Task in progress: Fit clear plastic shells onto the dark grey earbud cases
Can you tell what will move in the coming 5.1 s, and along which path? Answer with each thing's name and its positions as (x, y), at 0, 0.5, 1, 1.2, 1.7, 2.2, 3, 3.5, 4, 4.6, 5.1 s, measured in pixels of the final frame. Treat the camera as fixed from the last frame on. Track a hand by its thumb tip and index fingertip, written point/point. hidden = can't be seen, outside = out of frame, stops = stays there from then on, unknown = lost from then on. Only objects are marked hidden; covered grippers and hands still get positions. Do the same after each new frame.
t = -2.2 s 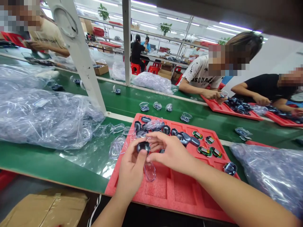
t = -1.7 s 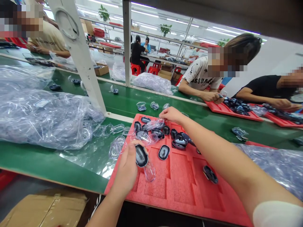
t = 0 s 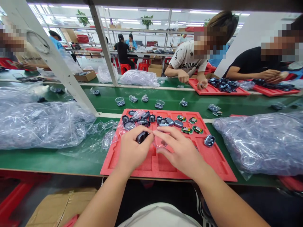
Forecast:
dark grey earbud case: (142, 137) (146, 138) (148, 142) (149, 140) (146, 139) (146, 146) (146, 136) (146, 139) (146, 138) (146, 139) (147, 142)
clear plastic shell: (160, 140) (163, 135) (162, 133) (161, 135) (163, 132) (163, 135) (157, 134) (156, 136) (155, 137) (155, 139) (157, 137)
left hand: (152, 134)/(153, 137) (158, 132)/(154, 133) (159, 139)/(155, 141) (156, 138)/(153, 143) (155, 136)/(154, 141) (154, 140)/(154, 141) (147, 137)/(145, 127) (145, 138)/(146, 131) (148, 139)/(146, 132) (148, 139)/(147, 133) (144, 138)/(147, 136)
right hand: (161, 147)/(151, 132) (158, 147)/(163, 127) (164, 139)/(159, 124) (163, 139)/(156, 125) (158, 138)/(161, 123) (158, 147)/(163, 125) (157, 142)/(156, 125) (157, 143)/(154, 129) (156, 143)/(151, 133) (155, 144)/(150, 137) (157, 148)/(151, 144)

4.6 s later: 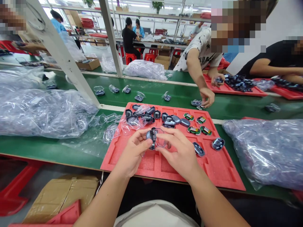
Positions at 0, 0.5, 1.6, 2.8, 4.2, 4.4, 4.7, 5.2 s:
dark grey earbud case: (151, 139) (154, 139) (152, 131) (156, 135) (166, 131) (167, 132) (171, 131) (170, 131)
clear plastic shell: (160, 139) (165, 134) (158, 123) (159, 127) (168, 123) (169, 127) (173, 137) (173, 137)
dark earbud case insert: (199, 149) (199, 149) (194, 145) (169, 140) (163, 132) (165, 134) (168, 136) (168, 136)
left hand: (154, 139)/(152, 131) (149, 138)/(152, 135) (150, 137)/(149, 135) (157, 145)/(148, 137) (157, 137)/(155, 131) (159, 139)/(155, 131) (162, 142)/(159, 135) (159, 145)/(161, 135)
right hand: (160, 144)/(155, 136) (163, 149)/(157, 145) (194, 144)/(193, 144) (172, 139)/(169, 138) (170, 141)/(169, 144) (160, 145)/(164, 135) (164, 145)/(165, 136) (166, 144)/(165, 134)

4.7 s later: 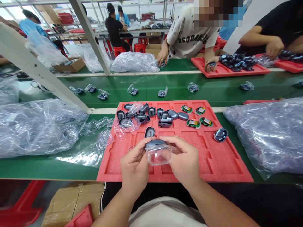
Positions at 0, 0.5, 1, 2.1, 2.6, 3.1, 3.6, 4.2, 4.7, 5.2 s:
dark grey earbud case: (157, 145) (154, 147) hidden (153, 88) (138, 97) stops
clear plastic shell: (159, 156) (157, 158) hidden (152, 83) (137, 92) stops
dark earbud case insert: (157, 148) (154, 150) hidden (153, 87) (138, 96) stops
dark grey earbud case: (160, 113) (160, 113) (160, 113) (160, 113) (159, 113) (132, 141) (111, 154) (120, 164) (126, 164) (126, 158)
clear plastic shell: hidden hidden hidden (136, 155) (136, 155) (136, 155) (136, 155) (136, 147) (145, 145) (144, 150)
left hand: (155, 147)/(152, 139) (154, 150)/(154, 140) (143, 137)/(147, 131) (89, 149)/(102, 138) (102, 148)/(108, 143) (125, 138)/(130, 127) (104, 153)/(108, 140) (129, 157)/(131, 159) (136, 157)/(136, 155) (137, 152)/(137, 147)
right hand: (159, 150)/(159, 140) (161, 148)/(158, 139) (153, 145)/(151, 141) (160, 86)/(162, 85) (160, 108)/(158, 108) (131, 129)/(124, 134) (131, 139)/(126, 139) (134, 157)/(123, 139) (145, 154)/(142, 133) (151, 148)/(147, 144)

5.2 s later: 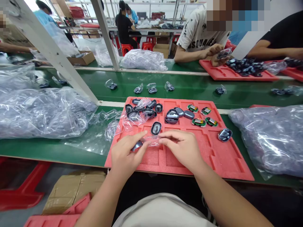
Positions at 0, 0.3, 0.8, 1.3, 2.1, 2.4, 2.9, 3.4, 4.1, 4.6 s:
dark grey earbud case: (137, 146) (140, 148) (150, 146) (145, 147) (151, 144) (148, 147) (152, 148) (152, 137) (182, 133) (170, 140)
clear plastic shell: (152, 141) (155, 144) (156, 132) (155, 142) (158, 141) (161, 135) (168, 131) (165, 134) (170, 123) (165, 125)
left hand: (147, 141)/(148, 136) (147, 141)/(149, 143) (152, 140)/(155, 142) (146, 140)/(149, 142) (153, 132)/(153, 139) (155, 143)/(156, 149) (141, 141)/(153, 134) (148, 140)/(146, 126) (172, 139)/(171, 131) (171, 147)/(167, 134)
right hand: (160, 139)/(156, 136) (164, 137)/(161, 139) (155, 144)/(159, 125) (152, 148)/(158, 127) (155, 148)/(158, 125) (156, 146)/(162, 122) (162, 139)/(168, 118) (162, 143)/(164, 122) (166, 131)/(182, 111) (159, 132)/(172, 112)

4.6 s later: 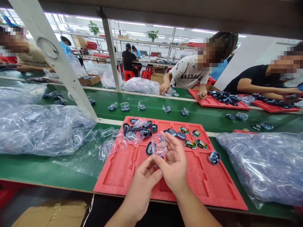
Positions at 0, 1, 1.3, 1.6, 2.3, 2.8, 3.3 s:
dark grey earbud case: (160, 160) (144, 157) (144, 159) (139, 159) (118, 163) (138, 161) (141, 158)
clear plastic shell: (159, 146) (153, 157) (156, 154) (149, 158) (128, 157) (148, 158) (151, 150)
case insert with green circuit board: (190, 144) (190, 144) (190, 144) (190, 144) (190, 144) (190, 145) (187, 160)
left hand: (164, 168)/(161, 155) (142, 157)/(142, 145) (143, 158)/(145, 148) (137, 159)/(140, 152) (115, 160)/(119, 155) (136, 158)/(136, 152) (137, 157)/(139, 149)
right hand: (153, 153)/(165, 135) (155, 163)/(147, 157) (156, 162)/(147, 161) (154, 168)/(144, 157) (194, 136)/(192, 136) (190, 150)/(186, 144) (189, 160)/(183, 157)

